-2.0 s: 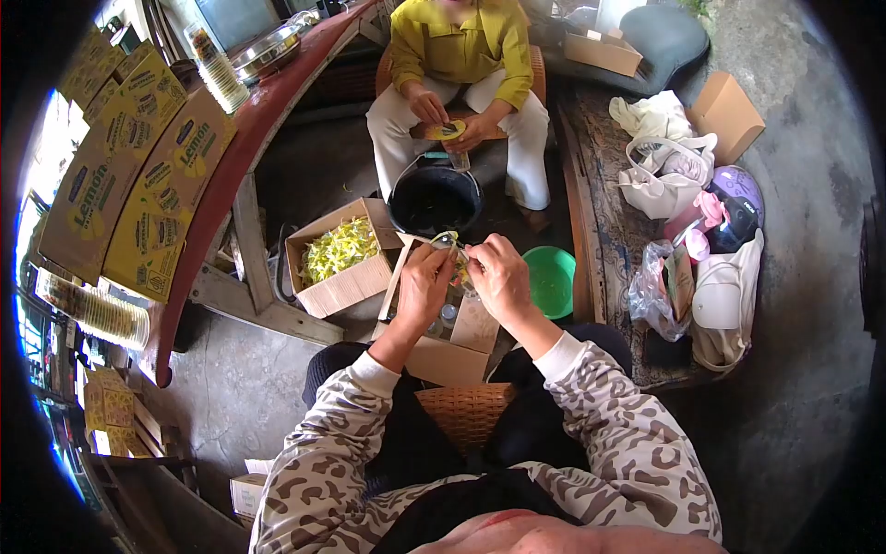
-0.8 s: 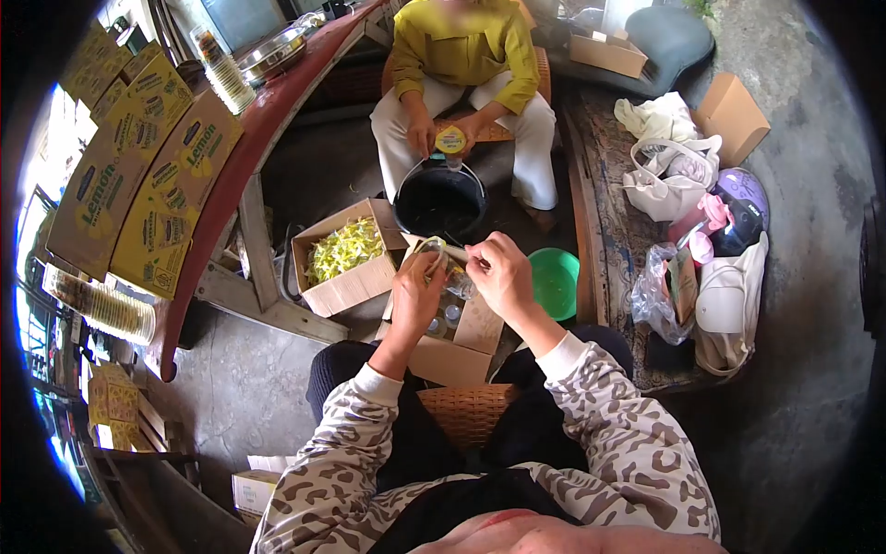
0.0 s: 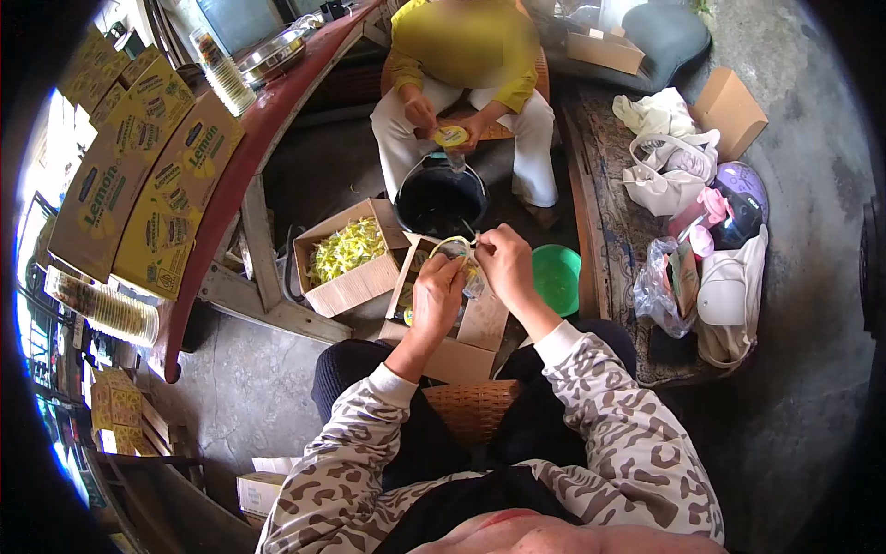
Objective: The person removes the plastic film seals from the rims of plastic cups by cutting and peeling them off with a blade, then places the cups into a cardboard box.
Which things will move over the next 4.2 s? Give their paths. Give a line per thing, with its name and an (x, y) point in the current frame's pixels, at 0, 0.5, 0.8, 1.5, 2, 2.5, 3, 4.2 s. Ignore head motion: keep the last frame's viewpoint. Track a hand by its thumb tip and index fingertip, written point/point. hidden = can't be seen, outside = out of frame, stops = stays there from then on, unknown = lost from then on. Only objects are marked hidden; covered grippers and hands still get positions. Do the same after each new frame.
clear plastic cup with yellow-edged rim: (458, 265) (443, 255) (445, 255) (448, 257) (465, 262) (456, 261) (456, 260) (449, 252)
flat metal blade: (472, 233) (459, 249) (461, 250) (462, 250) (474, 238) (465, 250) (462, 253) (472, 248)
left hand: (460, 271)/(461, 259) (445, 262)/(444, 252) (446, 261)/(446, 251) (450, 262)/(452, 252) (462, 272)/(464, 262) (455, 258)/(451, 253) stops
right hand: (479, 247)/(482, 244) (470, 264)/(470, 256) (474, 261)/(475, 255) (473, 261)/(475, 256) (479, 250)/(482, 246) (475, 255)/(477, 251) (471, 265)/(473, 259) (474, 252)/(475, 247)

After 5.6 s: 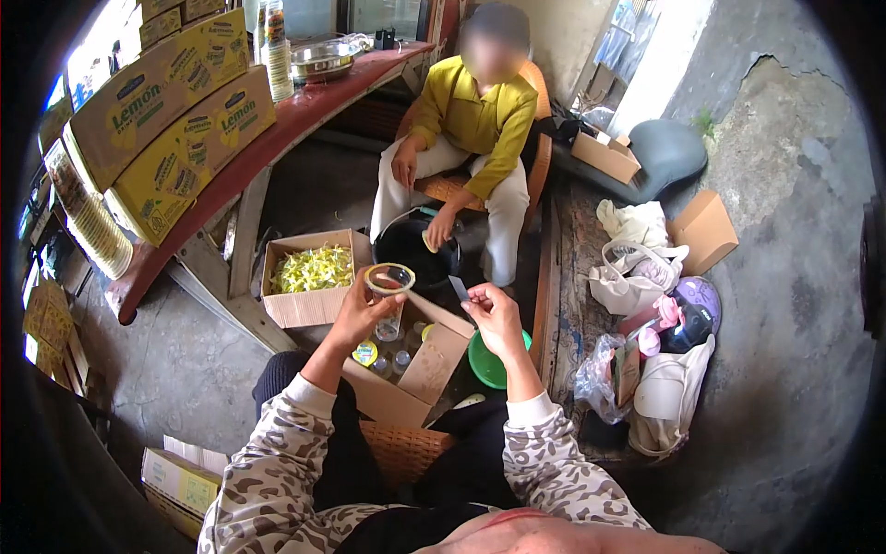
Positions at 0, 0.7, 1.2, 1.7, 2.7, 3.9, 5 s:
clear plastic cup with yellow-edged rim: (388, 285) (396, 285) (395, 284) (399, 285) (407, 287) (415, 294) (422, 301)
flat metal blade: (460, 289) (450, 294) (427, 299) (426, 301) (436, 295) (442, 299) (445, 296)
left hand: (402, 296)/(388, 271) (415, 301)/(403, 277) (418, 305)/(391, 270) (418, 300)/(384, 255) (417, 308)/(409, 302) (421, 311)/(414, 303) (427, 318)/(425, 308)
right hand: (465, 303)/(470, 295) (461, 305)/(464, 300) (441, 311)/(443, 305) (436, 311)/(440, 311) (443, 308)/(446, 306) (444, 306)/(448, 305) (448, 301)/(451, 298)

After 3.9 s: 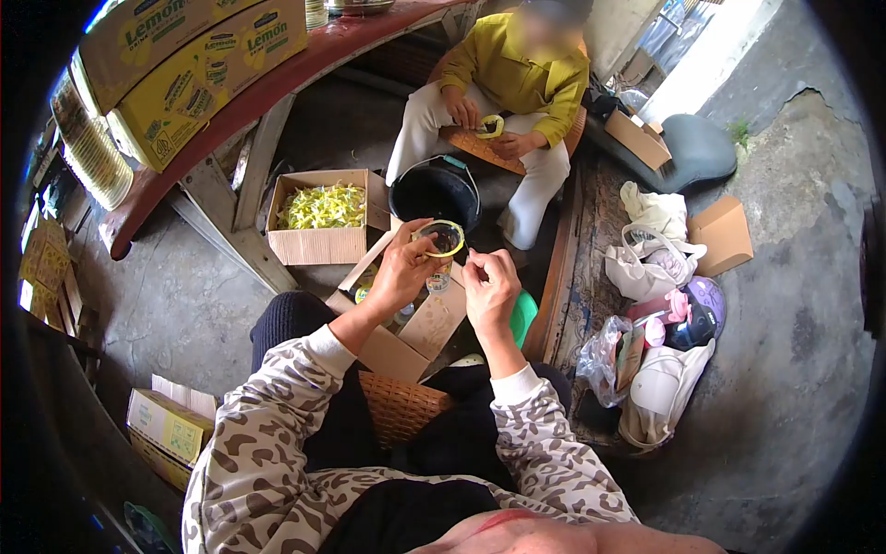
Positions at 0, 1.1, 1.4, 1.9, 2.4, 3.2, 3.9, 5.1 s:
flat metal blade: (468, 253) (470, 250) (460, 253) (459, 242) (456, 250) (449, 253) (455, 249) (456, 252)

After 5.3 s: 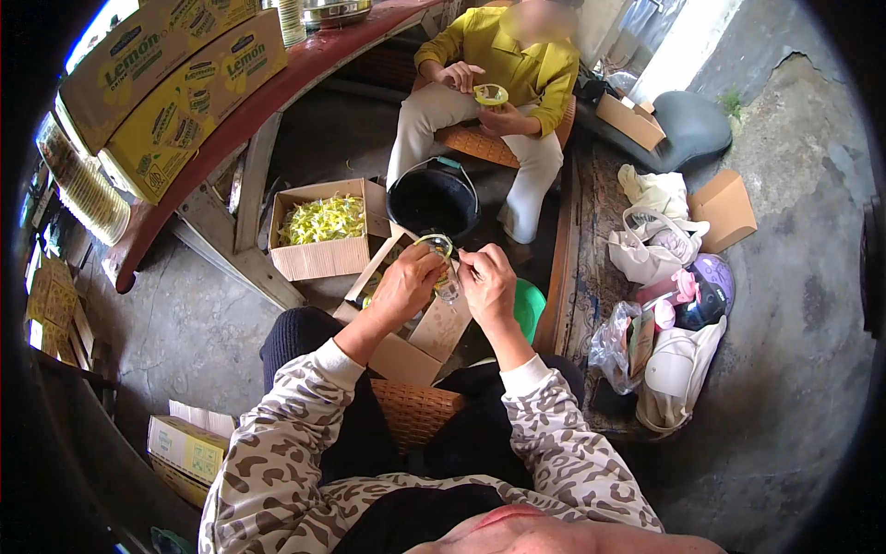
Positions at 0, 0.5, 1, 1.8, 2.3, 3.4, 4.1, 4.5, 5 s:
clear plastic cup with yellow-edged rim: (438, 260) (450, 259) (434, 243) (415, 236) (422, 250) (414, 242) (417, 244) (423, 246) (414, 235)
flat metal blade: (455, 255) (469, 252) (469, 261) (452, 278) (466, 245) (447, 255) (447, 255) (467, 243) (469, 241)
left hand: (442, 269)/(440, 268) (453, 279)/(449, 268) (431, 268)/(420, 209) (431, 255)/(410, 213) (441, 257)/(423, 229) (424, 258)/(406, 219) (425, 262)/(410, 228) (437, 264)/(426, 224) (439, 249)/(426, 220)
right hand: (463, 259)/(467, 258) (476, 259)/(477, 255) (473, 271)/(476, 263) (456, 286)/(455, 280) (480, 255)/(482, 250) (454, 275)/(452, 265) (457, 275)/(454, 265) (480, 260)/(482, 251) (483, 258)/(484, 251)

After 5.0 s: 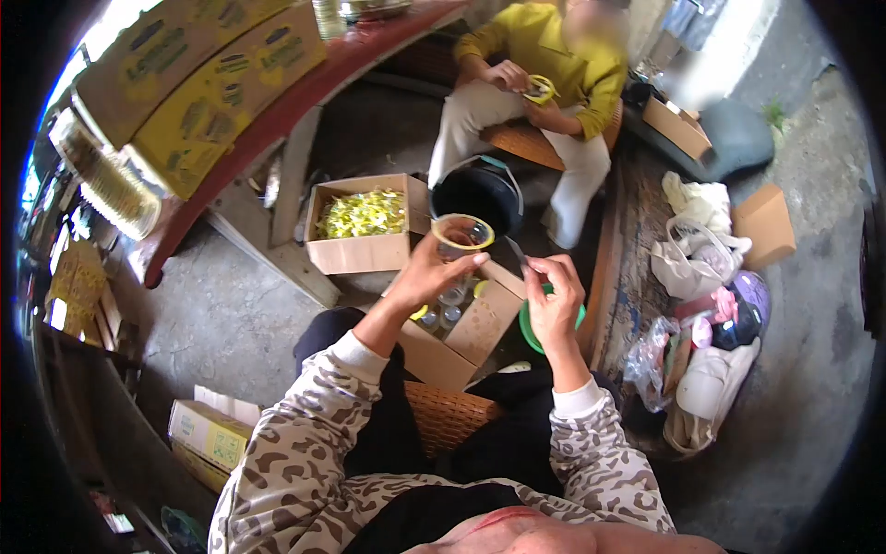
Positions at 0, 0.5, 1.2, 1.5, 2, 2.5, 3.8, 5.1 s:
flat metal blade: (516, 251) (516, 250) (529, 248) (531, 249) (535, 250) (534, 250) (533, 245) (467, 204)
left hand: (485, 259)/(473, 226) (451, 242)/(437, 218) unknown

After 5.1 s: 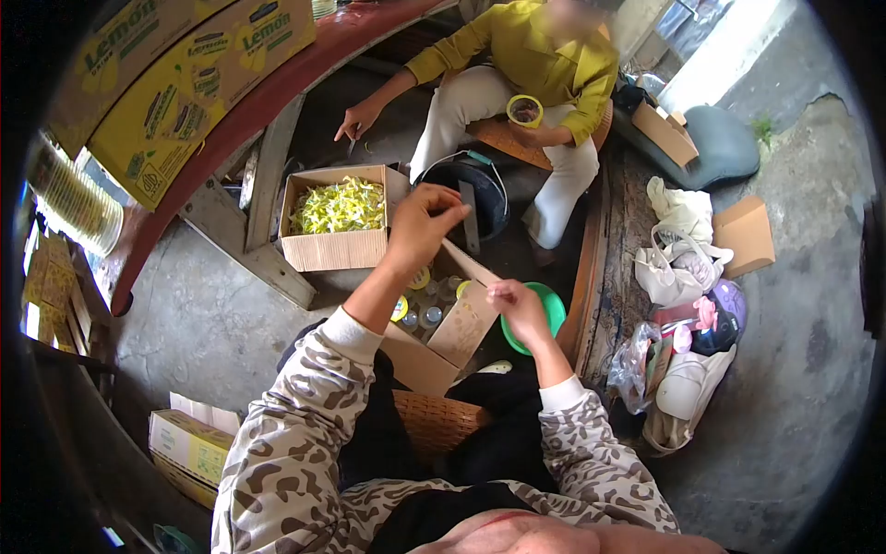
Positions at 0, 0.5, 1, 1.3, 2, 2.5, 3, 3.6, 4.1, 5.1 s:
flat metal blade: (469, 216) (420, 174) (427, 174) (429, 176) (427, 179) (422, 182) (433, 179) (434, 176) (481, 228) (501, 274)
left hand: (464, 209)/(457, 206) (415, 168)/(407, 167) (420, 167)/(413, 166) (421, 169)/(415, 168) (424, 175)/(417, 174) (418, 177)/(411, 176) (432, 175)/(424, 172) (429, 172)/(421, 170) (480, 225)/(473, 219) (448, 297)/(442, 286)
right hand: (491, 299)/(490, 289) (453, 222)/(454, 215) (454, 192)/(453, 183) (466, 228)/(475, 210) (520, 327)/(526, 325) (516, 330)/(518, 329) (509, 332)/(513, 335) (531, 271)/(542, 257) (480, 251)/(486, 230) (514, 285)/(519, 282)

